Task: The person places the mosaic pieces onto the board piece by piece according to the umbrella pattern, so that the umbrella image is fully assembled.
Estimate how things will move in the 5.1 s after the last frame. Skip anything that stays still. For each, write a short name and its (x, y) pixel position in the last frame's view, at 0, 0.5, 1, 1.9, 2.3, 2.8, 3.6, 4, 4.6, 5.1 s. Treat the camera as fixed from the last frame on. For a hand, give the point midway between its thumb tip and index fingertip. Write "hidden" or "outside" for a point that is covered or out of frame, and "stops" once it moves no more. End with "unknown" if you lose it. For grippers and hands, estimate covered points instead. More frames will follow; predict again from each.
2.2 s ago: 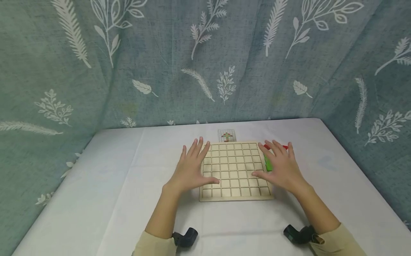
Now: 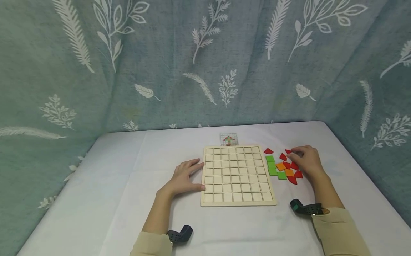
small red triangle tile: (288, 151) (289, 150) (281, 149) (259, 145) (246, 145) (237, 152) (233, 156) stops
right hand: (282, 153) (282, 152) (274, 149) (252, 146) (239, 146) (231, 152) (226, 157) (225, 157) (234, 152) (257, 148)

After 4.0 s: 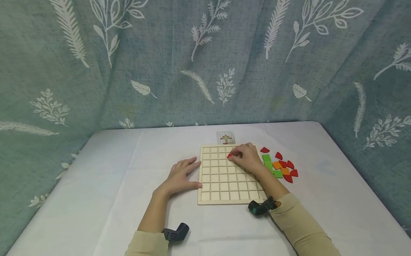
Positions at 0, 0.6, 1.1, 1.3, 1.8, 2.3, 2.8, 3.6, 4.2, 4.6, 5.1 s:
red quarter-circle tile: (279, 156) (279, 156) (279, 156) (279, 156) (279, 156) (278, 151) (267, 150) (250, 158) (244, 162) (242, 163) (238, 161)
right hand: (222, 156) (231, 151) (254, 147) (262, 146) (268, 152) (267, 151) (258, 149) (239, 158) (235, 162) (234, 162) (231, 161)

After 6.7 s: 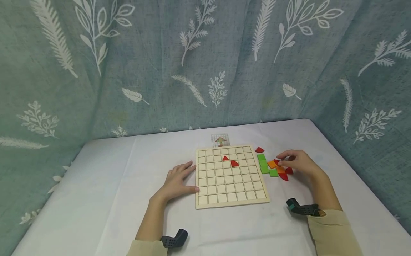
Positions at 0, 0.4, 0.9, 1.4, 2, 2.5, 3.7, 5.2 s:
red quarter-circle tile: (289, 171) (289, 171) (289, 171) (288, 169) (282, 160) (264, 159) (224, 159) (219, 165)
right hand: (268, 160) (278, 169) (280, 172) (278, 169) (273, 161) (257, 161) (217, 161) (213, 162)

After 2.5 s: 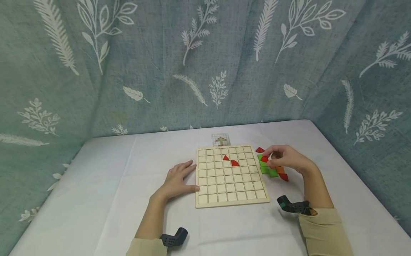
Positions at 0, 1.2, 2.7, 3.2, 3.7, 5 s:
red quarter-circle tile: (265, 159) (224, 159) (220, 164) stops
right hand: (257, 161) (217, 160) (214, 161) (219, 157) (218, 157) (260, 152)

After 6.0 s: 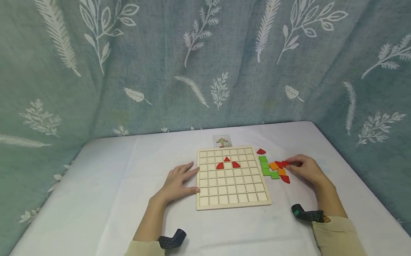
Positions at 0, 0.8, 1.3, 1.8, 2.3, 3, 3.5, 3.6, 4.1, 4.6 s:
red quarter-circle tile: (286, 164) (277, 160) (257, 165) (249, 170) (245, 172) stops
right hand: (278, 164) (269, 160) (249, 165) (240, 171) (237, 173) (250, 163) (268, 159) (269, 160) (270, 163) (272, 162)

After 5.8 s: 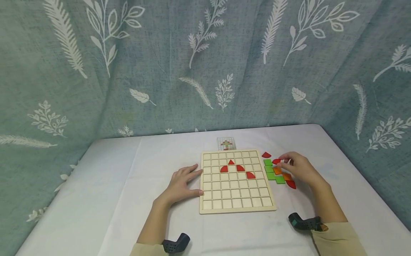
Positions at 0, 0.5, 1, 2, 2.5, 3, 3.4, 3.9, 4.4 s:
red quarter-circle tile: (276, 161) (264, 160) (254, 161) (225, 169) (218, 177) stops
right hand: (270, 162) (259, 160) (247, 161) (219, 169) (211, 176) (210, 176) (211, 176) (228, 169) (246, 168)

